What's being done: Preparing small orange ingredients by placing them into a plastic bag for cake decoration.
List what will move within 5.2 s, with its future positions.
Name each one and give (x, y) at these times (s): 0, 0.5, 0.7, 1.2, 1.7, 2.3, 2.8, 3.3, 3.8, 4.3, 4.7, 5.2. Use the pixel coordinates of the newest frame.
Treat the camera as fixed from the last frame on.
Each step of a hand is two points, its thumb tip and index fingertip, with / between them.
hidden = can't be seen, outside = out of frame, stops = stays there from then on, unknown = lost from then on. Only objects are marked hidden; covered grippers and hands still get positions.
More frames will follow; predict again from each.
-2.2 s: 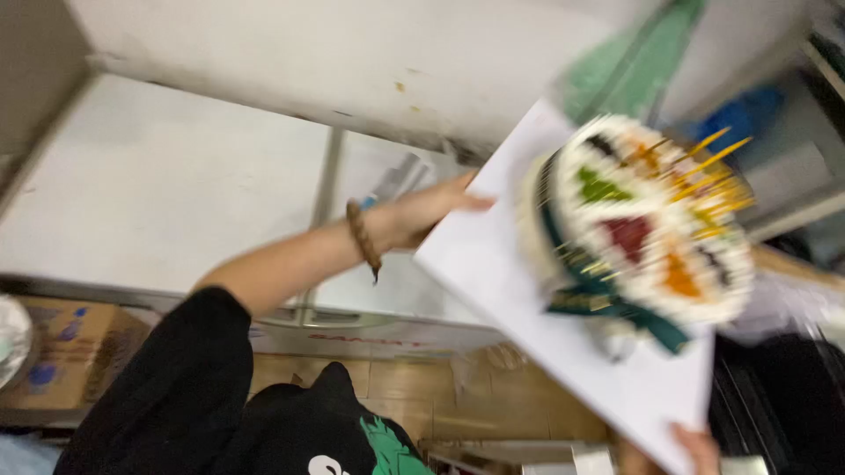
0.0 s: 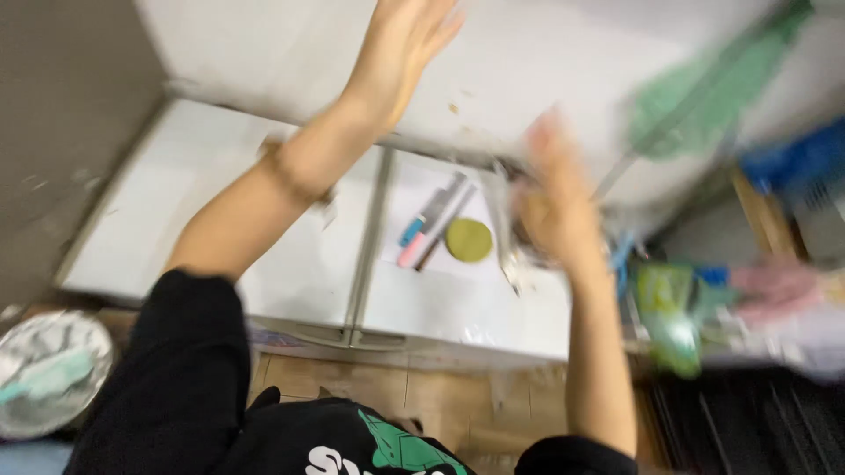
right hand: (525, 190)/(548, 136) outside outside outside outside outside outside outside outside outside outside outside

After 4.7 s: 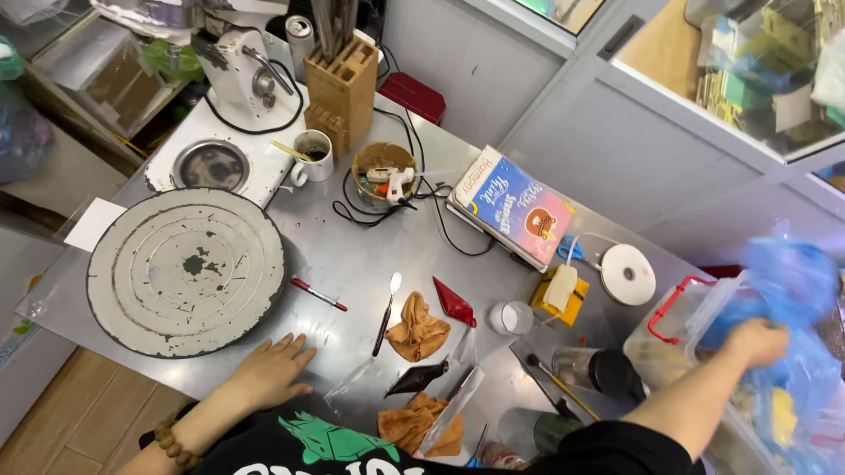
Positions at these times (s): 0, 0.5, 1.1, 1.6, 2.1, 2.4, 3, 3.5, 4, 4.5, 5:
blue plastic bag of orange pieces: (786, 330) (818, 356) (497, 325) (290, 372) (285, 379) (286, 375) (313, 383) (338, 363) (330, 360) (320, 325) (330, 331)
yellow filled piping bag: hidden hidden (430, 265) (398, 281) (368, 297) (355, 289) (384, 353) (732, 339) (713, 328) stops
left hand: (308, 390)/(311, 348) (302, 399)/(316, 356) (320, 373)/(323, 314) (323, 305)/(344, 293) (361, 310)/(366, 303) (354, 298)/(354, 289) (355, 382)/(367, 339) (329, 335)/(321, 276) (301, 315)/(319, 284) (377, 210)/(389, 169) (284, 305)/(297, 289)
right hand: (749, 314)/(760, 319) (748, 420)/(757, 415) (516, 321)/(516, 306) (343, 404)/(339, 387) (256, 424)/(267, 397) (271, 432)/(276, 383) (379, 406)/(385, 323) (734, 339)/(763, 339) (695, 290)/(706, 282) (266, 446)/(260, 370) (368, 353)/(373, 322)

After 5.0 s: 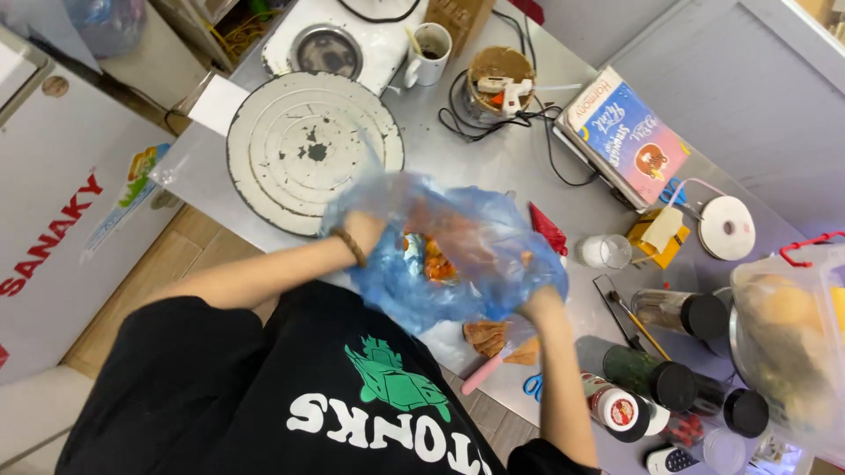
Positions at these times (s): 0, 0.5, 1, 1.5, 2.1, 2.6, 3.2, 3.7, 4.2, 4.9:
left hand: (396, 221)/(408, 208) (349, 194)/(399, 170) (280, 305)/(330, 215) (300, 240)/(315, 213) (351, 313)/(378, 309) outside outside outside outside outside
right hand: (487, 280)/(496, 252) (472, 368)/(491, 266) (415, 328)/(463, 276) (499, 343)/(526, 339) (408, 415)/(451, 422) outside outside outside outside outside

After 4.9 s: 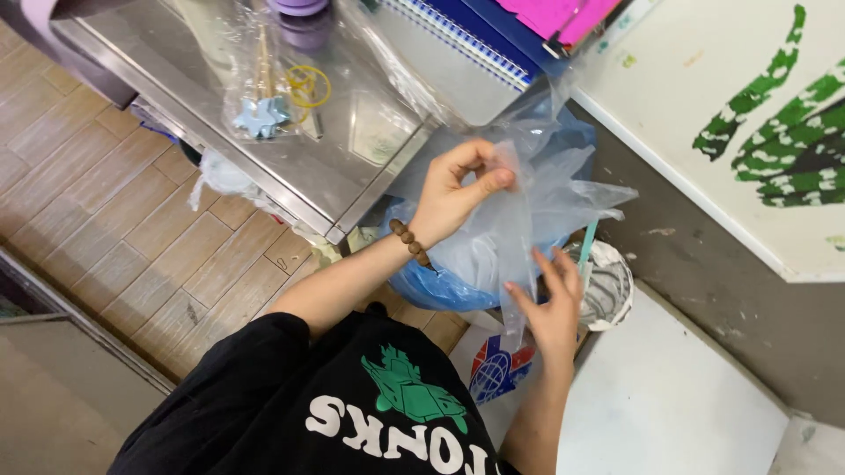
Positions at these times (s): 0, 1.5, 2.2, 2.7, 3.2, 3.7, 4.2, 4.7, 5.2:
clear plastic piping bag: (581, 201) (581, 201) (588, 212) (654, 259) (506, 261) (347, 372) outside outside outside
left hand: (506, 174)/(500, 172) (566, 161)/(581, 116) (529, 211)/(531, 190) (550, 191)/(552, 192) (501, 245)/(469, 239) (280, 309)/(220, 319) outside outside outside
right hand: (507, 290)/(535, 251) (465, 259)/(475, 253) (643, 230)/(639, 228) (796, 341)/(790, 330) (646, 363)/(657, 349) (443, 332)/(454, 334) outside outside outside

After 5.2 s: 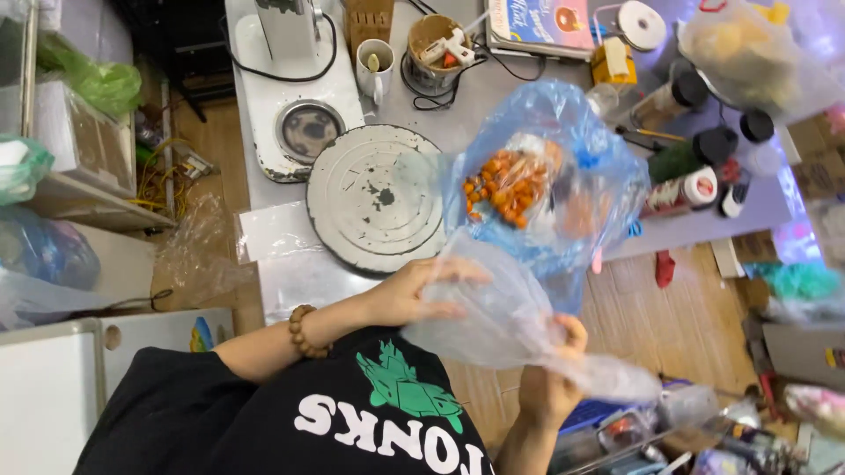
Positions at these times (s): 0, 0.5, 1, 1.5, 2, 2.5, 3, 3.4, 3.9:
blue plastic bag of orange pieces: (544, 187) (544, 187) (544, 187) (550, 192) (536, 198) (529, 202) (529, 204) (532, 206) (509, 236)
clear plastic piping bag: (508, 317) (484, 296) (644, 289) (528, 201) (513, 205) (530, 215) (551, 226) (570, 237) (427, 240)
left hand: (461, 325)/(487, 285) (468, 355)/(548, 323) (544, 306)/(583, 299) (478, 190)/(481, 166) (455, 220)/(455, 191) (449, 224)/(449, 204) (449, 218)/(450, 199) (447, 214)/(448, 200) (400, 221)/(410, 214)
right hand: (549, 350)/(546, 326) (496, 327)/(501, 310) (589, 341)/(595, 315) (511, 217)/(511, 216) (480, 214)/(491, 205) (484, 232)/(487, 221) (503, 217)/(497, 210) (571, 233)/(563, 220) (452, 223)/(437, 212)

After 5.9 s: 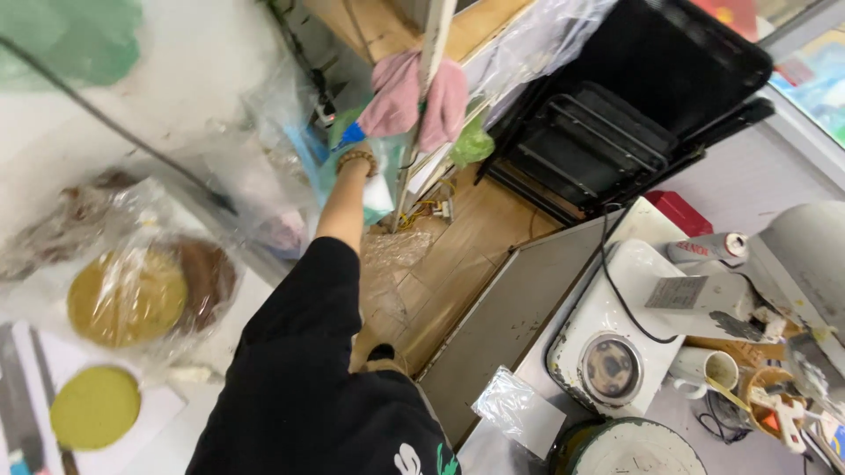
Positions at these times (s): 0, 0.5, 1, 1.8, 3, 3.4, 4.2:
clear disposable glove: hidden hidden (493, 275) outside outside outside outside
left hand: (365, 146)/(366, 146) (363, 167)/(360, 171) (460, 285)/(466, 280) (571, 410)/(566, 412) outside outside outside

